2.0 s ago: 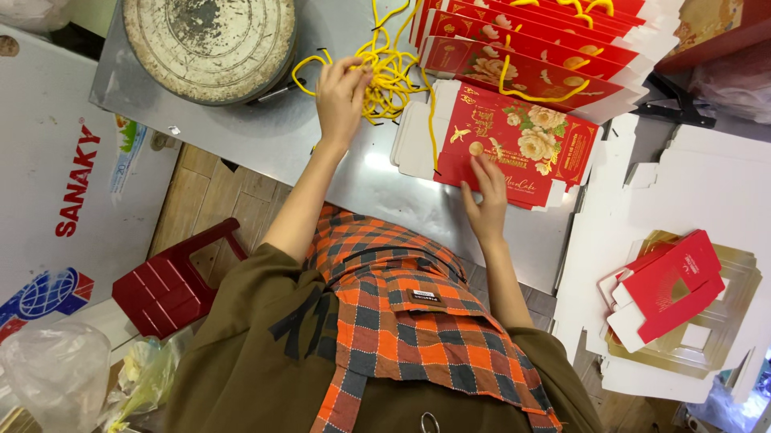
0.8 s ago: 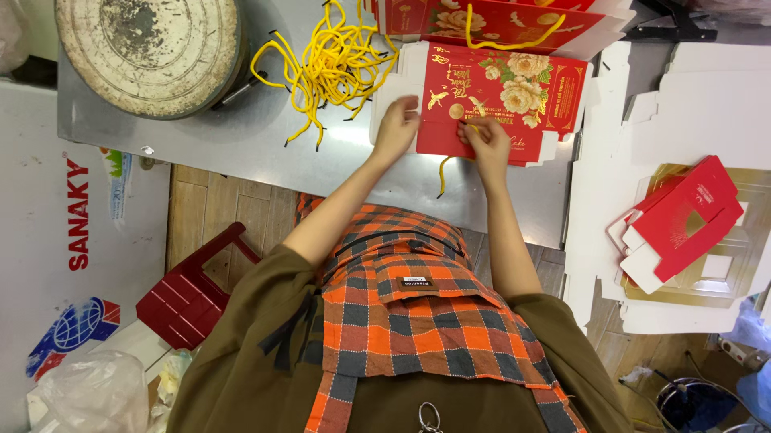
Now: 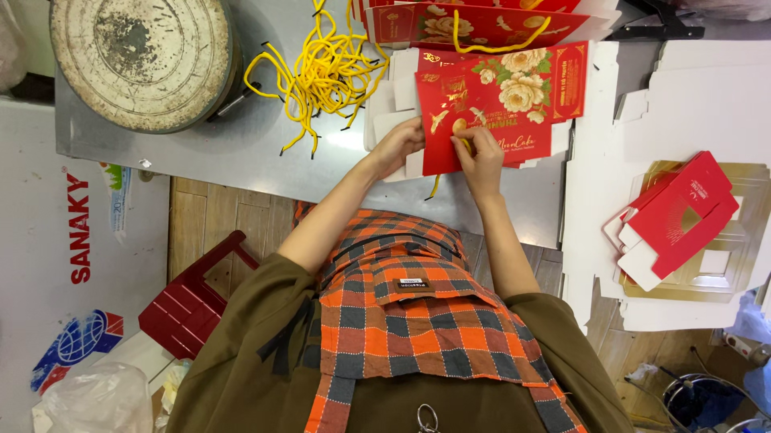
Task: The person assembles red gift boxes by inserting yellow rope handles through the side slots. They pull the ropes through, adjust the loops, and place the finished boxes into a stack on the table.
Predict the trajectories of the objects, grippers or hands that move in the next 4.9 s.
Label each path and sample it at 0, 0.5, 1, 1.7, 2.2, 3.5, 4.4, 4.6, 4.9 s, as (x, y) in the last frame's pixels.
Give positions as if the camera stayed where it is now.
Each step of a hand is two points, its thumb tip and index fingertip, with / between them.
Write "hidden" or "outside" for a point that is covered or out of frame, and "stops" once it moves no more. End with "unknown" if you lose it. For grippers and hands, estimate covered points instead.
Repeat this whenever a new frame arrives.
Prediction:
red floral gift box: (476, 118) (466, 136) (463, 131) (446, 123) (448, 121) (445, 137) (444, 115) (444, 113) (428, 109)
yellow rope handle: (448, 166) (449, 181) (452, 180) (456, 157) (419, 180) (408, 183) (373, 139) (370, 137) (356, 142)
left hand: (421, 135)/(440, 122) (428, 148)/(436, 143) (417, 143)/(413, 124) (469, 165)/(471, 151) (437, 165)/(428, 163) (431, 161)/(427, 164) (445, 145)/(439, 143) stops
right hand: (454, 137)/(461, 135) (444, 152)/(452, 149) (448, 163)/(454, 160) (471, 156)/(482, 145) (511, 150)/(549, 140) (510, 174)/(484, 160) (480, 157)/(476, 145) (478, 159)/(472, 145) (474, 171)/(473, 141)

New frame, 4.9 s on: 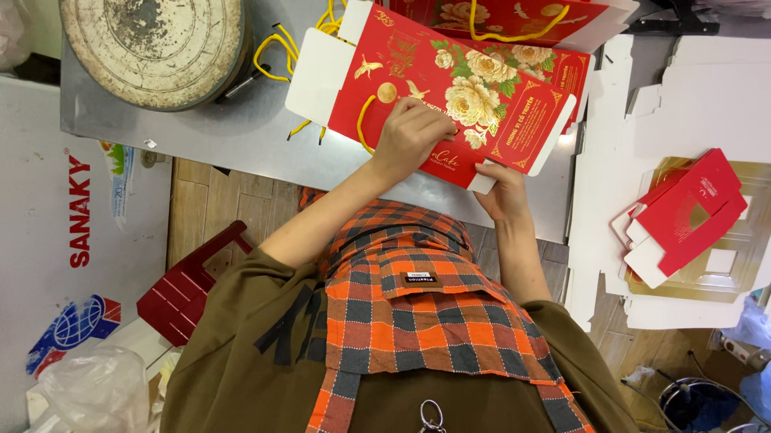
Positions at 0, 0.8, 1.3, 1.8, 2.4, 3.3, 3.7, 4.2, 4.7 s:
red floral gift box: (436, 99) (436, 107) (431, 118) (422, 130) (424, 135) (459, 114) (493, 17) (481, 34) (481, 34)
red floral gift box: (536, 63) (536, 63) (536, 63) (536, 63) (536, 63) (536, 63) (536, 63) (536, 63) (461, 110)
yellow rope handle: (363, 130) (354, 138) (351, 151) (351, 149) (353, 148) (428, 116) (441, 76) (458, 23) (458, 23)
left hand: (451, 132)/(448, 130) (434, 154)/(466, 131) (444, 172)/(471, 150) (438, 175)/(464, 152) (433, 198)/(443, 149) (446, 122)/(451, 117) (497, 4)/outside (430, 109)/(440, 100) (354, 95)/(354, 102)
right hand: (481, 163)/(480, 133) (511, 189)/(521, 119) (497, 161)/(517, 108) (477, 168)/(479, 148) (477, 163)/(479, 148) (554, 123)/(542, 111) (536, 135)/(531, 126) (460, 170)/(477, 128) (483, 159)/(479, 142)

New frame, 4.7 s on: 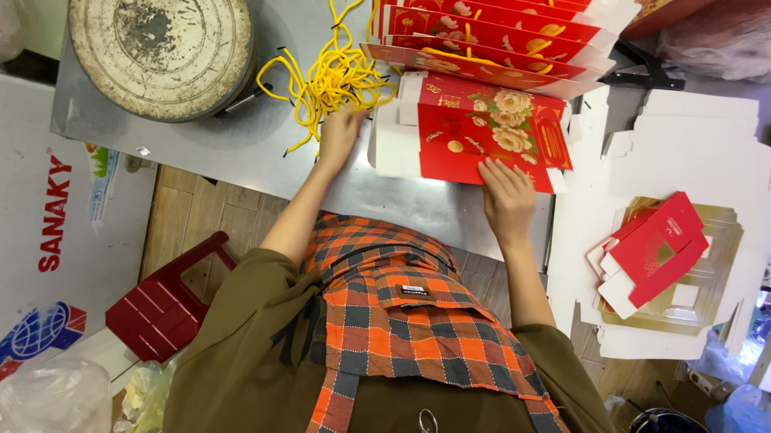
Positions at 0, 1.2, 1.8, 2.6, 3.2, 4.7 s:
red floral gift box: (482, 132) (492, 154) (505, 157) (494, 144) (499, 150) (453, 137)
yellow rope handle: (349, 102) (553, 160) (484, 173) (486, 168) (479, 165) (420, 145)
yellow rope handle: hidden (477, 125) (595, 160) stops
left hand: (364, 112)/(363, 118) (454, 152)/(464, 169) (458, 133)/(455, 144) (432, 147)/(454, 143) (455, 170)/(460, 163) (420, 138)/(410, 105)
right hand: (483, 181)/(481, 165) (642, 204)/(631, 206) (497, 147)/(496, 145) (467, 162)/(474, 157) (468, 172)/(474, 166) (559, 171)/(559, 162)

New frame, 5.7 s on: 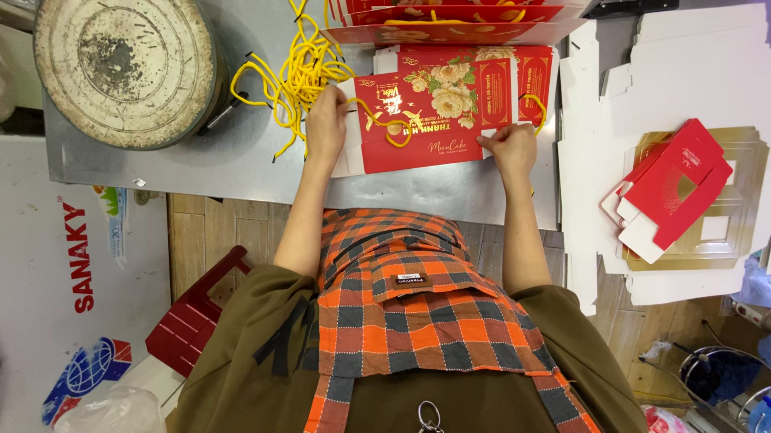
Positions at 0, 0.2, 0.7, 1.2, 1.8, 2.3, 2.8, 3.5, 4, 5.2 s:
red floral gift box: (424, 117) (427, 116) (417, 119) (408, 123) (399, 122) (403, 120) (406, 113) (412, 140) stops
yellow rope handle: (385, 124) (398, 128) (406, 133) (388, 132) (360, 133) (360, 135) (363, 136) (376, 160) (375, 164) (368, 157)
left hand: (346, 104)/(341, 101) (381, 99)/(374, 95) (421, 135)/(420, 123) (412, 136)/(408, 128) (414, 132)/(417, 121) (422, 139)/(417, 127) (418, 162)/(430, 144) (414, 184)/(415, 180) (421, 209)/(423, 176) (420, 160)/(408, 160)
right hand: (477, 143)/(496, 144) (485, 127)/(530, 112) (495, 121)/(498, 111) (461, 145)/(458, 133) (444, 144)/(439, 136) (451, 145)/(446, 135) (469, 160)/(463, 128) (449, 169)/(432, 167) (439, 172)/(437, 155) (439, 180)/(446, 154)

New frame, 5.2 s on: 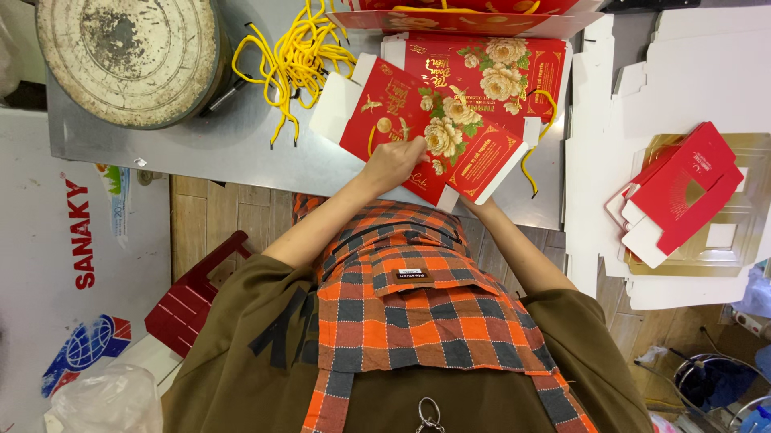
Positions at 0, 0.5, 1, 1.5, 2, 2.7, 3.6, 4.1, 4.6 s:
red floral gift box: (422, 132) (415, 154) (396, 153) (417, 147) (439, 143) (413, 137) (393, 160) (394, 167) (388, 157)
yellow rope handle: (376, 147) (363, 147) (402, 8) hidden hidden hidden hidden hidden hidden
yellow rope handle: (543, 132) (543, 132) (543, 132) (543, 132) (557, 115) (469, 98) (459, 117) (475, 130) (462, 122)
left hand: (428, 153)/(416, 152) (446, 135)/(436, 122) (376, 24)/outside (499, 102)/(499, 85) (530, 85)/(540, 76) (459, 111)/(455, 100) (453, 127)/(451, 115) (457, 150)/(460, 141) (460, 132)/(452, 123)
right hand: (446, 175)/(455, 149) (445, 205)/(439, 178) (461, 156)/(453, 141) (471, 155)/(469, 137) (500, 158)/(488, 148) (489, 130)/(472, 123) (499, 141)/(468, 131) (468, 142)/(455, 136) (468, 135)/(458, 132)

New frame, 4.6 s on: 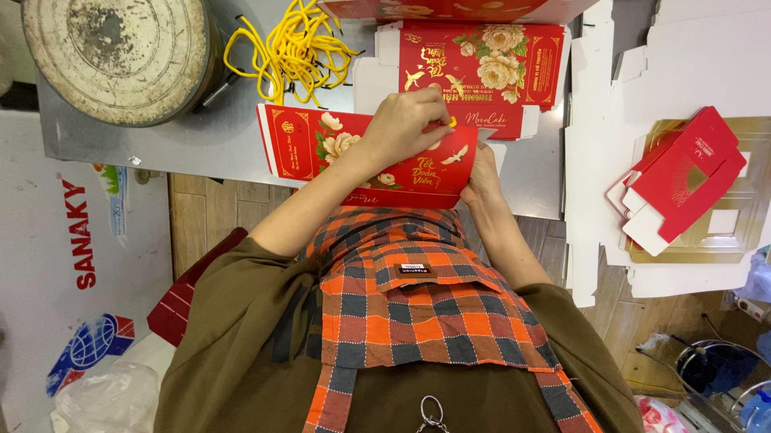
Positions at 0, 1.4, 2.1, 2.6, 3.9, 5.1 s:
red floral gift box: (379, 156) (429, 153) (429, 158) (440, 161) (475, 159) (478, 88)
yellow rope handle: hidden hidden hidden hidden (531, 120) (455, 24)
yellow rope handle: (451, 123) (374, 75) (414, 137) (425, 152) (436, 160) (466, 119)
left hand: (451, 131)/(442, 123) (300, 34)/(295, 13) (389, 123)/(386, 92) (383, 135)/(383, 133) (399, 141)/(436, 142) (404, 162)/(414, 137)
right hand: (460, 133)/(450, 130) (491, 130)/(489, 141) (422, 120)/(424, 95) (423, 129)/(428, 117) (443, 139)/(454, 118) (456, 126)/(477, 99)

